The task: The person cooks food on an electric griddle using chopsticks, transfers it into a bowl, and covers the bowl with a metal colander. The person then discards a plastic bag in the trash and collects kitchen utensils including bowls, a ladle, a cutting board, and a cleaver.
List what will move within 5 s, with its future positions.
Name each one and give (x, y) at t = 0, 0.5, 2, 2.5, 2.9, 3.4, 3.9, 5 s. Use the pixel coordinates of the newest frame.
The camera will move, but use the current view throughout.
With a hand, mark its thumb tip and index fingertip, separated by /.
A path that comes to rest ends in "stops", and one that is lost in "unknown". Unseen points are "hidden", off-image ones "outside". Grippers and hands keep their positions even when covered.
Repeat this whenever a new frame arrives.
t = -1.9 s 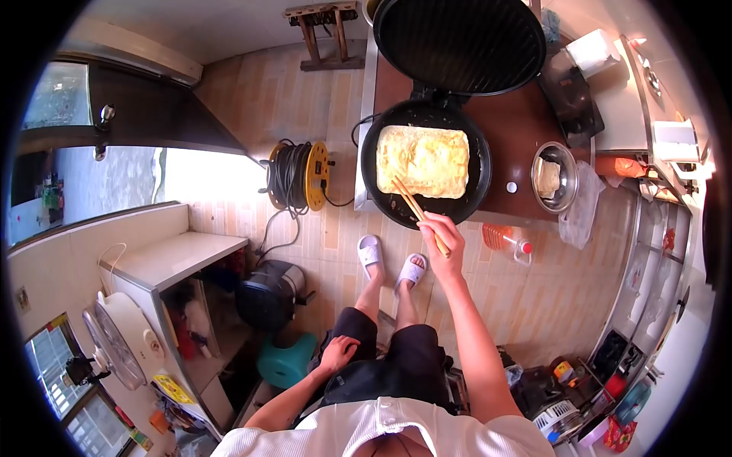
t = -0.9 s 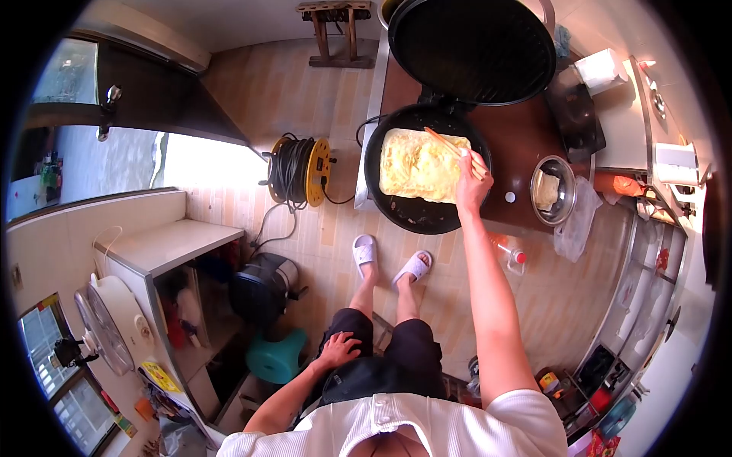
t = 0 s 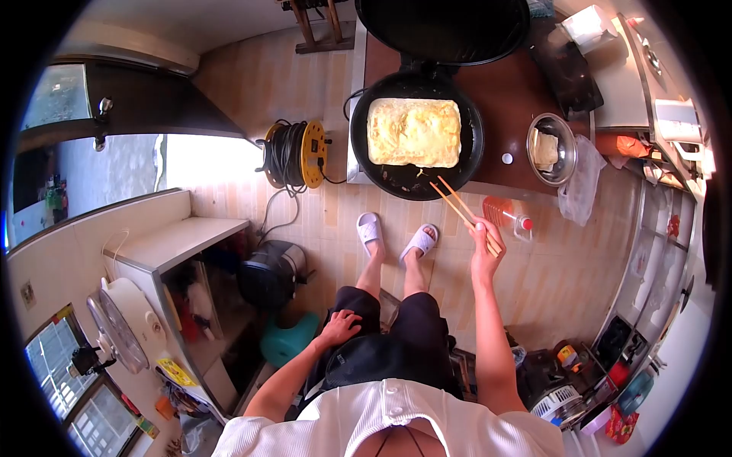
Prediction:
wooden chopsticks: (465, 215) (471, 227) (473, 235) (473, 236) (473, 237) (471, 233) (464, 206) hidden
left hand: (358, 329)/(359, 318) (306, 344)/(305, 334) (313, 391)/(315, 388) (311, 393)/(313, 391) (310, 398)/(312, 397) (304, 400)/(306, 399) (324, 317)/(323, 310) unknown
right hand: (481, 222)/(476, 218) (488, 237)/(483, 231) (492, 245)/(485, 239) (494, 245)/(487, 239) (493, 247)/(485, 240) (492, 243)/(484, 238) (478, 216)/(475, 212) unknown

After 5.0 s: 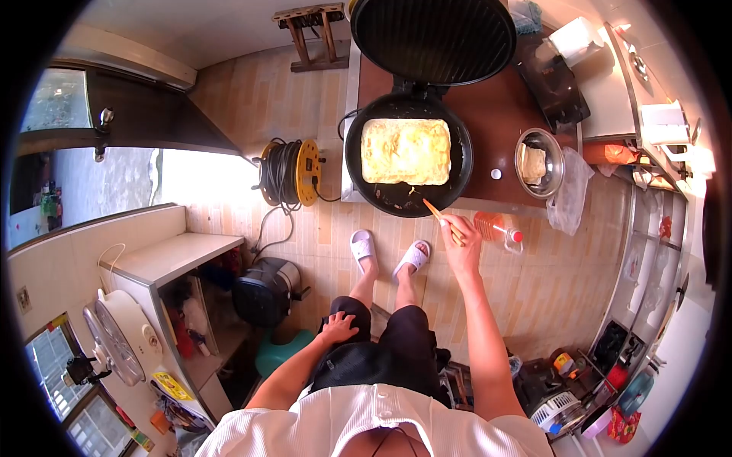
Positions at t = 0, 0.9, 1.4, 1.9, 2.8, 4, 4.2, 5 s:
wooden chopsticks: hidden hidden (445, 221) (459, 206) (479, 183) (412, 172) (416, 158) (433, 146)

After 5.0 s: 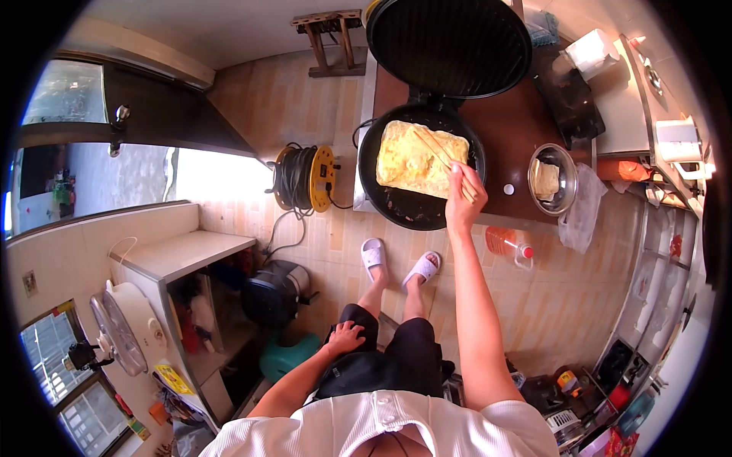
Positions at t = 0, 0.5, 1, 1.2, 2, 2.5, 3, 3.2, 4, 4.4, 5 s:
wooden chopsticks: (445, 161) (473, 213) (465, 251) (461, 251) (460, 249) (460, 249) (460, 249) (460, 249) (460, 248) (469, 241) (421, 205)
rectangular egg flatbread: (422, 159) (424, 160) (423, 161) (423, 161) (423, 161) (423, 161) (423, 161) (423, 161) (423, 161) (423, 161) (402, 155)
right hand: (456, 166)/(453, 163) (482, 219)/(479, 216) (475, 260)/(472, 257) (468, 260)/(466, 256) stops

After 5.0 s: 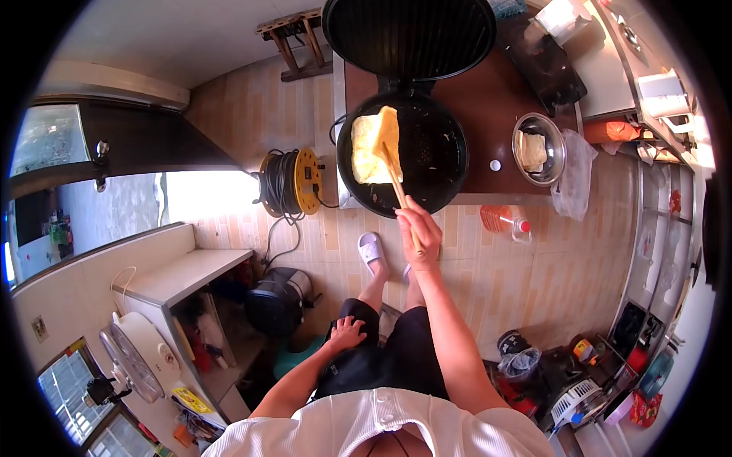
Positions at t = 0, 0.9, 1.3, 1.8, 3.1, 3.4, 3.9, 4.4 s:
wooden chopsticks: (400, 194) (472, 183) hidden hidden (451, 198) (470, 205) (444, 179) (419, 196)
rectangular egg flatbread: (376, 146) (406, 146) (401, 149) (401, 149) (401, 149) (401, 149) (397, 147) (406, 143)
right hand: (403, 215)/(405, 210) (495, 192)/(485, 191) (487, 95)/(479, 93) (445, 112)/(434, 107) (456, 200)/(457, 196) (499, 215)/(483, 212) (477, 201)/(461, 196) (439, 202)/(429, 203)

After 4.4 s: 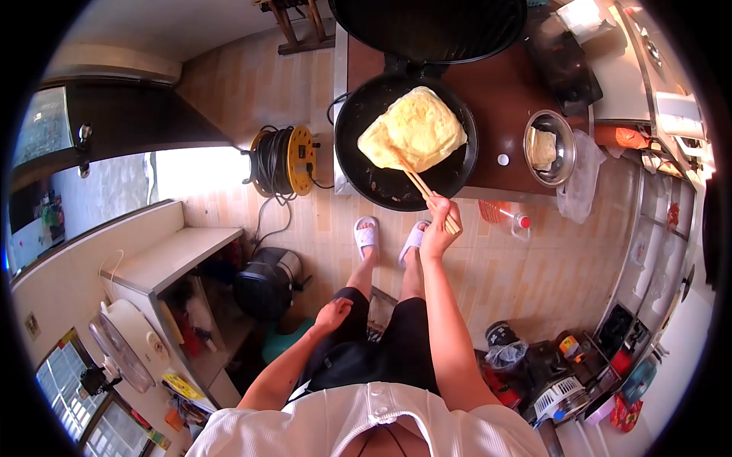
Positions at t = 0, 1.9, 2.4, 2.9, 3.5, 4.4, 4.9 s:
wooden chopsticks: (426, 192) hidden (448, 173) (522, 268) (534, 145) (549, 145) (549, 145)
electric griddle lid: (428, 23) hidden (427, 30) (407, 141) stops

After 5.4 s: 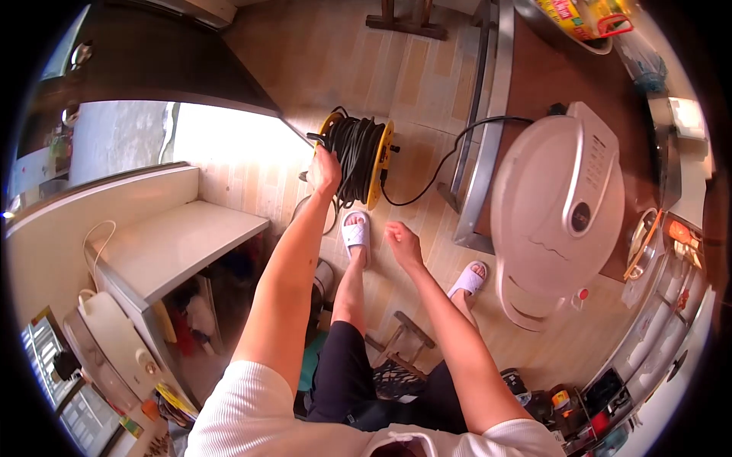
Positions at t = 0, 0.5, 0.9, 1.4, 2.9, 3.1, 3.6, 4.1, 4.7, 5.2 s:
yellow cable reel: (355, 159) (317, 154) (315, 155) (341, 151) stops
black griddle power cord with plug: (446, 158) (418, 160) (414, 157) (361, 99) (661, 100) (672, 131) (650, 94) (624, 63) hidden hidden
left hand: (339, 153)/(321, 151) (267, 138)/(264, 142) (263, 138)/(257, 140) (315, 147)/(310, 152) (569, 54)/(560, 37) (605, 78)/(600, 75) (624, 91)/(620, 79) (362, 333)/(361, 321) (322, 404)/(320, 397) (343, 387)/(337, 378)
right hand: (388, 231)/(389, 224) (351, 171)/(359, 172) (345, 172)/(356, 172) (339, 187)/(351, 162) (707, 214)/(702, 206) unknown

